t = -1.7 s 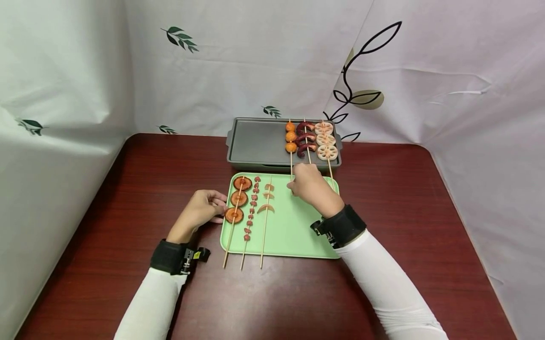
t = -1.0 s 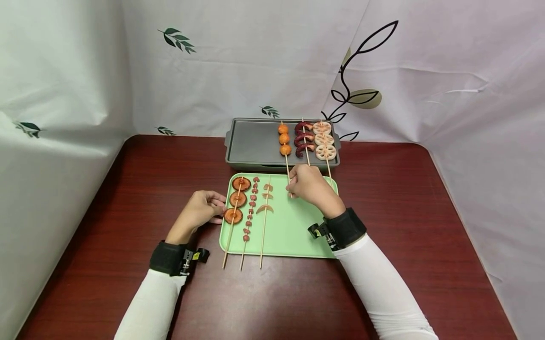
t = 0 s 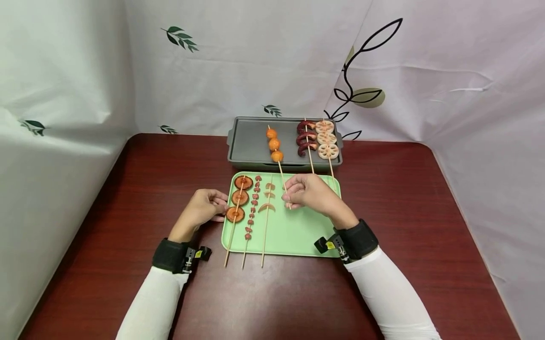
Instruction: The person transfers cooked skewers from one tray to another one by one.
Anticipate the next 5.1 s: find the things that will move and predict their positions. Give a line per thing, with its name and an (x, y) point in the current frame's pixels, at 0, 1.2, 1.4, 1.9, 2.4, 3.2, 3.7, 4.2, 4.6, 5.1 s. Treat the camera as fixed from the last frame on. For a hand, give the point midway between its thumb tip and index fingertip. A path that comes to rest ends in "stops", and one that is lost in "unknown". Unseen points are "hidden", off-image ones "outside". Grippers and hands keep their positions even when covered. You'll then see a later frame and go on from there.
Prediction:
orange meatball skewer: (277, 157) (284, 197) (285, 204) (286, 210) (282, 210) (286, 212) stops
right hand: (285, 195) (289, 249) (290, 256) (290, 260) (287, 256) (286, 253) (289, 247) (296, 210) (313, 188) (350, 149)

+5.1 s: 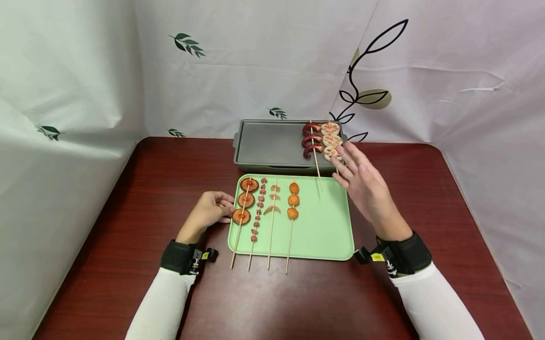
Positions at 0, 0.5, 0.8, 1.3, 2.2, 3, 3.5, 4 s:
dark red octopus tentacle skewer: (313, 148) (313, 148) (313, 148) (313, 148) (313, 147) (314, 144) (312, 151) (314, 168)
right hand: (355, 151) (339, 149) (330, 154) (324, 166) (318, 169) (320, 171) (318, 186) (320, 209)

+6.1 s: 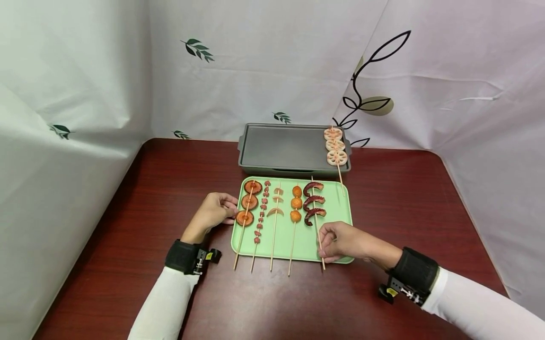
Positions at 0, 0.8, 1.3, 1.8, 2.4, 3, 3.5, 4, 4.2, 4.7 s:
right hand: (321, 254) (317, 255) (320, 246) (324, 225) (348, 199) (352, 184) (346, 182) (342, 182) (341, 184) (341, 194)

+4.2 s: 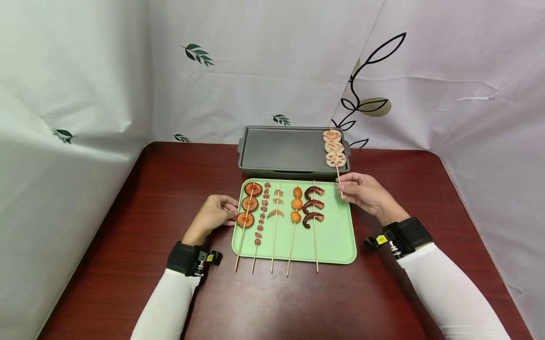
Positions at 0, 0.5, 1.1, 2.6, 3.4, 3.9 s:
lotus root slice skewer: (336, 160) (334, 165) (335, 183) (340, 225) stops
right hand: (340, 184) (340, 195) (343, 217) (349, 264) (346, 261) (349, 246)

